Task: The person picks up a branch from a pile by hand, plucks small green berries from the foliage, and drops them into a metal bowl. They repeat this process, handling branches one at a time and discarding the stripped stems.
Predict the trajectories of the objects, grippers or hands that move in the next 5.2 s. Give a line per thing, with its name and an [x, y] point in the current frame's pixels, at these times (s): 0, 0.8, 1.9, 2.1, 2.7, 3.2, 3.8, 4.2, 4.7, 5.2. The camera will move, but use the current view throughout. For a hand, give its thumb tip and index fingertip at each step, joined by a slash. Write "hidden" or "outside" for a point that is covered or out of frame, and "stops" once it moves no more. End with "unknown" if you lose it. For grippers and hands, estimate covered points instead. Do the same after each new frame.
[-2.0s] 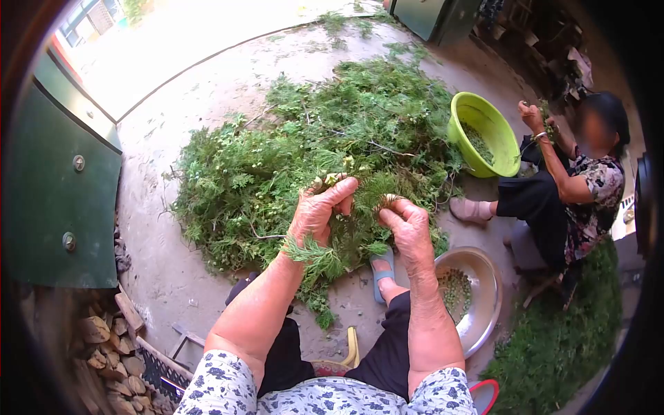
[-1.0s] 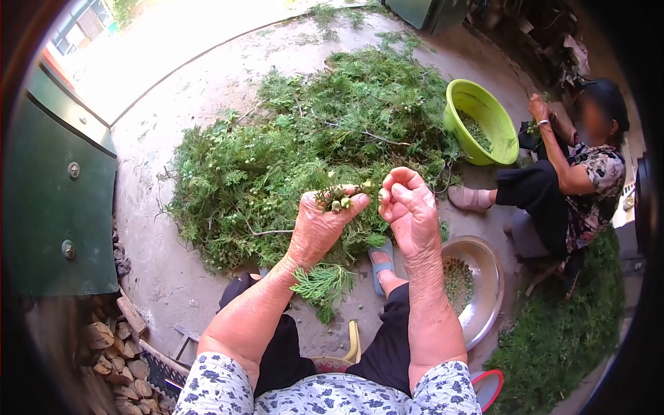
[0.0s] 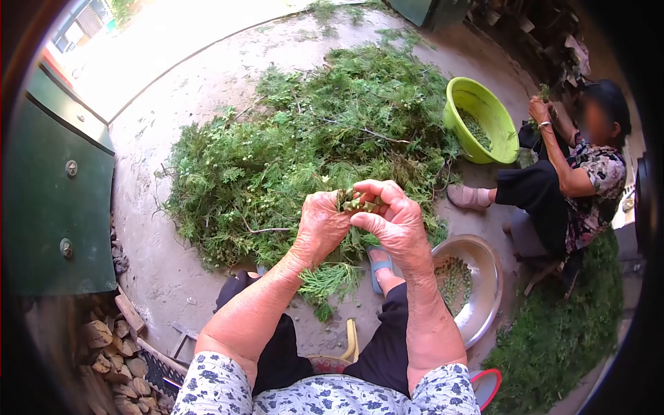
leafy cypress branch: [340, 228] [336, 233] [334, 238] [335, 238] [337, 240] [354, 247] [333, 258] [326, 269] [330, 217] [310, 204]
left hand: [364, 203]/[361, 200] [348, 214]/[346, 209] [350, 226]/[350, 217] [362, 225]/[357, 221] [375, 209]/[365, 205] [394, 223]/[388, 224] [340, 178]/[356, 205] [349, 253]/[333, 267] [330, 214]/[328, 205] [312, 198]/[312, 187]
right hand: [353, 219]/[358, 188] [346, 219]/[352, 207] [350, 225]/[353, 217] [368, 210]/[363, 206] [467, 268]/[465, 259] [393, 228]/[402, 214] [470, 261]/[468, 255] [360, 220]/[341, 227] [333, 204]/[341, 192] [315, 220]/[316, 184]

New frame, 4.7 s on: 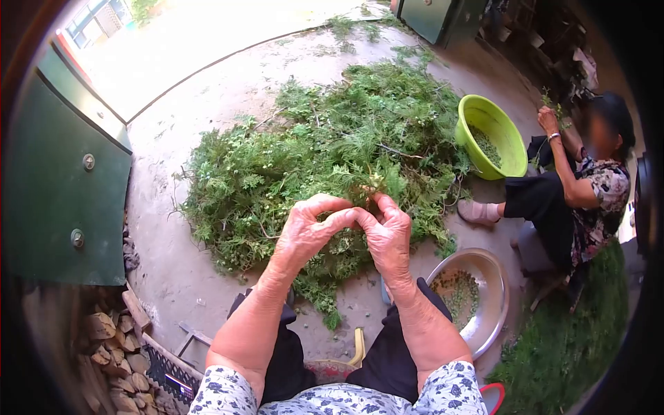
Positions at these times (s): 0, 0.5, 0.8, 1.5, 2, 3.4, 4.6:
leafy cypress branch: [351, 220] [332, 208] [338, 205] [372, 196] [375, 197] [382, 183] [377, 196]
left hand: [351, 217]/[349, 209] [334, 203]/[335, 193] [337, 192]/[340, 193] [379, 208]/[377, 211] [379, 206]/[375, 212] [390, 201]/[386, 197] [376, 195]/[381, 181]
right hand: [354, 209]/[361, 198] [336, 223]/[339, 190] [377, 191]/[377, 173] [403, 198]/[402, 186] [399, 191]/[388, 188] [395, 193]/[392, 193] [410, 190]/[408, 183]

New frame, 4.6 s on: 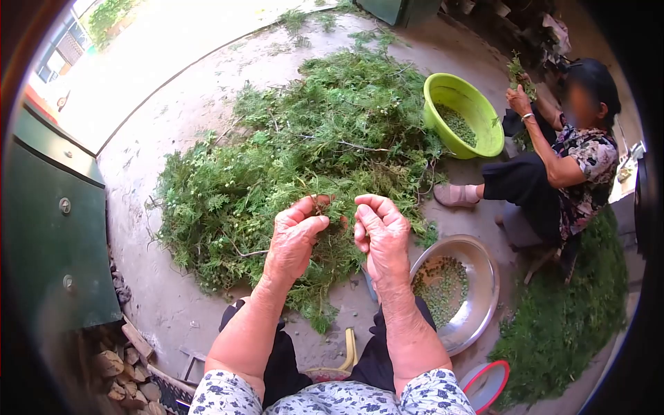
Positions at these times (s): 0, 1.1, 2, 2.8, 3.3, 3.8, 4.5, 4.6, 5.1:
leafy cypress branch: [327, 218] [336, 200] [324, 228] [318, 221] [313, 210] [337, 178] [289, 222] [293, 215] [297, 226]
left hand: [325, 218]/[330, 200] [341, 220]/[343, 219] [305, 196]/[311, 207] [261, 184]/[272, 196] [235, 176]/[263, 172] [332, 211]/[331, 204] [285, 192]/[281, 178] [285, 193]/[280, 179] [319, 207]/[315, 194]
right hand: [363, 207]/[359, 198] [348, 218]/[346, 201] [418, 188]/[401, 190] [408, 192]/[401, 193] [364, 218]/[369, 208] [382, 203]/[390, 194] [430, 194]/[396, 185] [437, 193]/[400, 179] [430, 193]/[399, 179]

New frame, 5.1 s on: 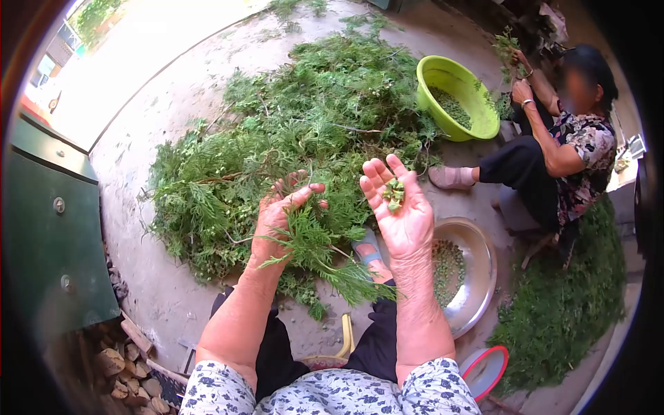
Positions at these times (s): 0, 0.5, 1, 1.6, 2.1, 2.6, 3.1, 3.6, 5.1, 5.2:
leafy cypress branch: [285, 207] [285, 210] [277, 209] [260, 213] [258, 222] [255, 213] [301, 230] [292, 210] hidden hidden
handful of small green berries: [393, 193] [359, 198] [359, 200] hidden hidden hidden hidden hidden hidden hidden
left hand: [307, 188]/[303, 174] [335, 199]/[315, 170] [327, 201]/[312, 169] [278, 186]/[288, 185] [249, 173]/[264, 167] [272, 181]/[282, 176] [225, 186]/[228, 185] [184, 187]/[190, 183] [152, 192]/[157, 189] [159, 193]/[164, 187]
right hand: [423, 170]/[391, 157] [349, 197]/[348, 171] [352, 197]/[348, 173] [460, 225]/[463, 220] [405, 206]/[408, 189] [310, 222]/[311, 209] [359, 204]/[355, 199] [321, 158]/[322, 163] [300, 202]/[296, 200] [306, 191]/[300, 191]

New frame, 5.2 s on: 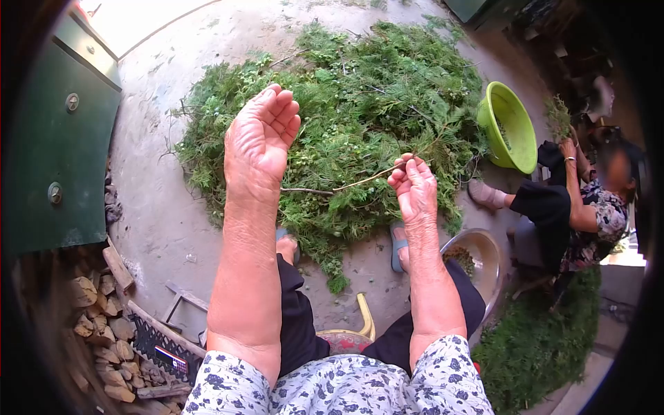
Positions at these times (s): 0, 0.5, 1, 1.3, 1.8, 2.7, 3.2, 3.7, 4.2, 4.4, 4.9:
thin sparse cypress twig: [394, 168] [444, 164] [422, 128] [394, 127] [401, 137] [418, 92] hidden hidden hidden hidden hidden
forked cypress branch with berries: [303, 191] [303, 191] [303, 191] [303, 191] [303, 191] [303, 191] [288, 190] [280, 197] [292, 185] [308, 193] [408, 143]
left hand: [270, 93]/[273, 90] [408, 174]/[400, 162] [408, 168]/[409, 165] [403, 148]/[405, 144] [413, 163]/[413, 155] [293, 111]/[290, 106] [202, 108]/[206, 106] [195, 108]/[199, 105] [202, 109]/[207, 105] [210, 108]/[214, 104] [274, 106]/[277, 100]
right hand: [413, 160]/[406, 157] [470, 155]/[461, 150] [483, 166]/[479, 154] [396, 206]/[390, 211] [404, 191]/[400, 185] [455, 117]/[448, 106] [323, 189]/[320, 182] [303, 210]/[308, 207] [331, 185]/[340, 188] [378, 186]/[384, 190] [498, 184]/[493, 195]

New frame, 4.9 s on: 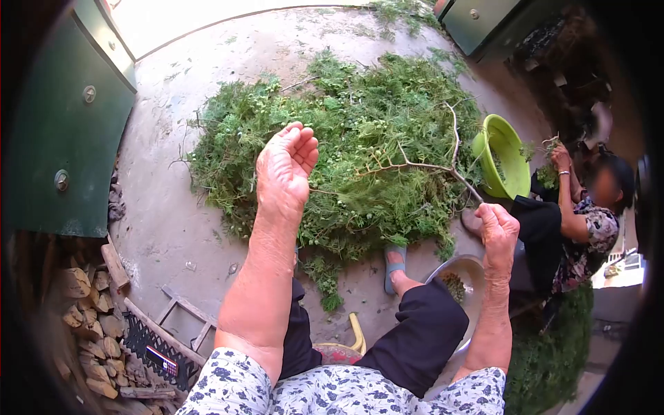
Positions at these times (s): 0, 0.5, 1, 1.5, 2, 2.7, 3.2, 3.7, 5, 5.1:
forked cypress branch with berries: [405, 168] [430, 120] [393, 170] [351, 144] [353, 141] [416, 179] [439, 194] [434, 197] [443, 195] [445, 195]
left hand: [294, 130]/[296, 125] [372, 138]/[373, 130] [377, 124]/[379, 122] [331, 109]/[336, 108] [339, 109]/[348, 108] [412, 190]/[416, 174] [439, 193]/[434, 202] [426, 199]/[420, 210] [433, 184]/[429, 180] [436, 185]/[430, 182]
right hand: [483, 206]/[478, 216] [476, 195]/[464, 202] [421, 224]/[423, 223] [379, 251]/[383, 247] [356, 261]/[356, 256] [425, 221]/[431, 208] [445, 194]/[447, 179] [444, 203]/[442, 193] [446, 190]/[447, 178] [446, 191]/[448, 176]

